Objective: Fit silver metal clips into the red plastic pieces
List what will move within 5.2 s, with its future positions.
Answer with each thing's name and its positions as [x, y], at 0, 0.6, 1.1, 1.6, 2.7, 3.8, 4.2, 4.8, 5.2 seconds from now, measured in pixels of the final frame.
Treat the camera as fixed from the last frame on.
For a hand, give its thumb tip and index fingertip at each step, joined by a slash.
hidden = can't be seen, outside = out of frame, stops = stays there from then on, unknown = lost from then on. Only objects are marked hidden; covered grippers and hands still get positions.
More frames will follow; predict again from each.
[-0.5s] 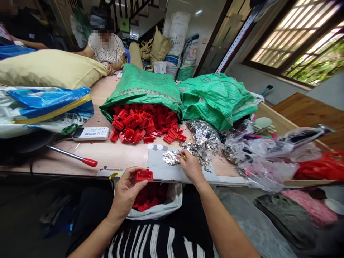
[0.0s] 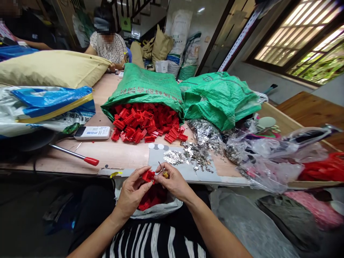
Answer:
small yellow-handled screwdriver: [164, 172] [167, 172] [158, 175] [155, 175] [160, 178] hidden hidden hidden hidden
left hand: [152, 182]/[151, 168] [150, 179]/[149, 166] [150, 174]/[154, 164] [149, 175]/[153, 164] [151, 171]/[148, 166] [146, 172]/[150, 171] [146, 172]/[150, 171] [141, 182]/[140, 178] [142, 180]/[141, 175]
right hand: [153, 176]/[157, 173] [161, 172]/[161, 172] [160, 176]/[157, 174] [159, 177]/[156, 175] [164, 178]/[158, 170] [156, 176]/[150, 173] [156, 173]/[149, 174] [173, 148]/[170, 142] [166, 147]/[162, 145]

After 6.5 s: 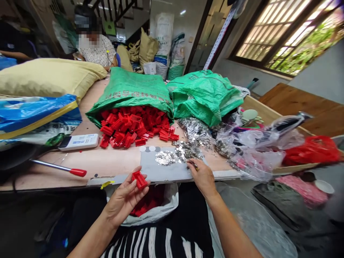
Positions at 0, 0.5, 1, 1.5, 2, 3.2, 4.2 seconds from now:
red plastic piece: [140, 180] [139, 184] [142, 189] [142, 192] [143, 192] [146, 189] [142, 188]
small yellow-handled screwdriver: hidden hidden [151, 180] [150, 182] [155, 177] [160, 182] hidden
left hand: [138, 182]/[138, 168] [136, 179]/[143, 172] [141, 181]/[147, 181] [141, 183]/[147, 181] [142, 181]/[147, 176] [150, 193]/[152, 182] [145, 191]/[143, 176]
right hand: [189, 163]/[187, 161] [175, 164]/[174, 165] [151, 182]/[144, 181] [149, 184]/[142, 185] [147, 182]/[151, 182] [150, 184]/[155, 182] [165, 166]/[165, 165]

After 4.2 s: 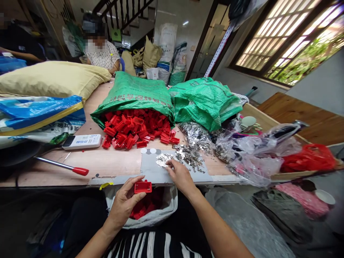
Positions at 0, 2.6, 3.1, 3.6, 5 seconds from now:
red plastic piece: [143, 188] hidden hidden [142, 173] [145, 176]

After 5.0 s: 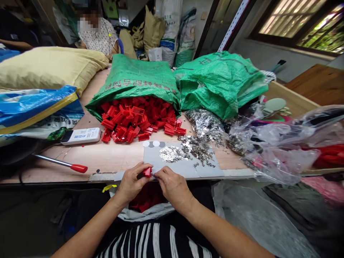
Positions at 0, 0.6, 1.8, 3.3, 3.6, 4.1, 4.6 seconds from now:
red plastic piece: [147, 172] [146, 177] [147, 190] hidden hidden hidden hidden
red plastic piece: hidden hidden hidden [151, 180] [150, 181] [146, 186] [148, 189]
small yellow-handled screwdriver: [154, 176] [161, 180] hidden [180, 173] hidden hidden hidden
left hand: [150, 176]/[153, 166] [151, 180]/[150, 171] [146, 186]/[143, 188] [155, 185]/[153, 173] [149, 182]/[147, 169] [143, 174]/[152, 172] [145, 175]/[152, 181]
right hand: [158, 177]/[154, 176] [164, 179]/[159, 175] [164, 167]/[158, 167] [177, 174]/[173, 170] [201, 165]/[200, 163] [173, 171]/[173, 172] [157, 181]/[153, 184]

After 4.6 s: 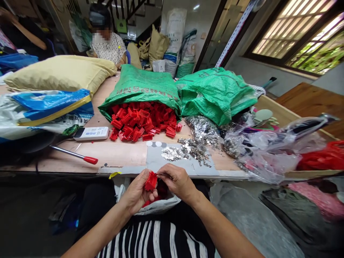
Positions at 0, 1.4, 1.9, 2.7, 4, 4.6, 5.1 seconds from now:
red plastic piece: [151, 181] [154, 186] [154, 186] [155, 189] [155, 181] [156, 187] [158, 184]
small yellow-handled screwdriver: hidden [166, 175] [166, 177] [165, 181] [168, 174] [169, 180] [172, 179]
left hand: [149, 169]/[154, 175] [153, 171]/[155, 179] [153, 173]/[155, 179] [155, 175]/[156, 182] [155, 187]/[157, 175] [154, 189]/[158, 181] [154, 188]/[156, 179]
right hand: [160, 174]/[157, 176] [160, 178]/[161, 180] [161, 180]/[162, 182] [163, 183]/[163, 185] [161, 176]/[165, 176] [159, 187]/[162, 180] [164, 184]/[164, 180]

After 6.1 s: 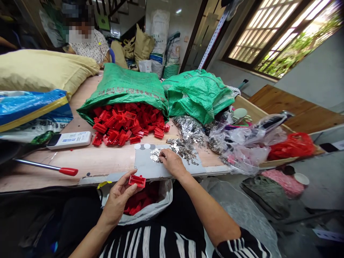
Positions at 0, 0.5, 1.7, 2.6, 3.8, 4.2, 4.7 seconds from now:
red plastic piece: [137, 182] [137, 180] [142, 177] [140, 169] [139, 172] [141, 175] [141, 178]
small yellow-handled screwdriver: hidden hidden [156, 172] [147, 172] [153, 170] hidden hidden
left hand: [136, 183]/[136, 170] [137, 180]/[135, 168] [145, 181]/[146, 170] [142, 172]/[146, 162] [142, 175]/[144, 167] [139, 171]/[137, 174] [138, 173]/[142, 172]
right hand: [162, 157]/[160, 157] [163, 156]/[161, 156] [147, 175]/[147, 171] [151, 174]/[148, 172] [154, 173]/[149, 170] [150, 179]/[143, 169] [149, 178]/[143, 173]

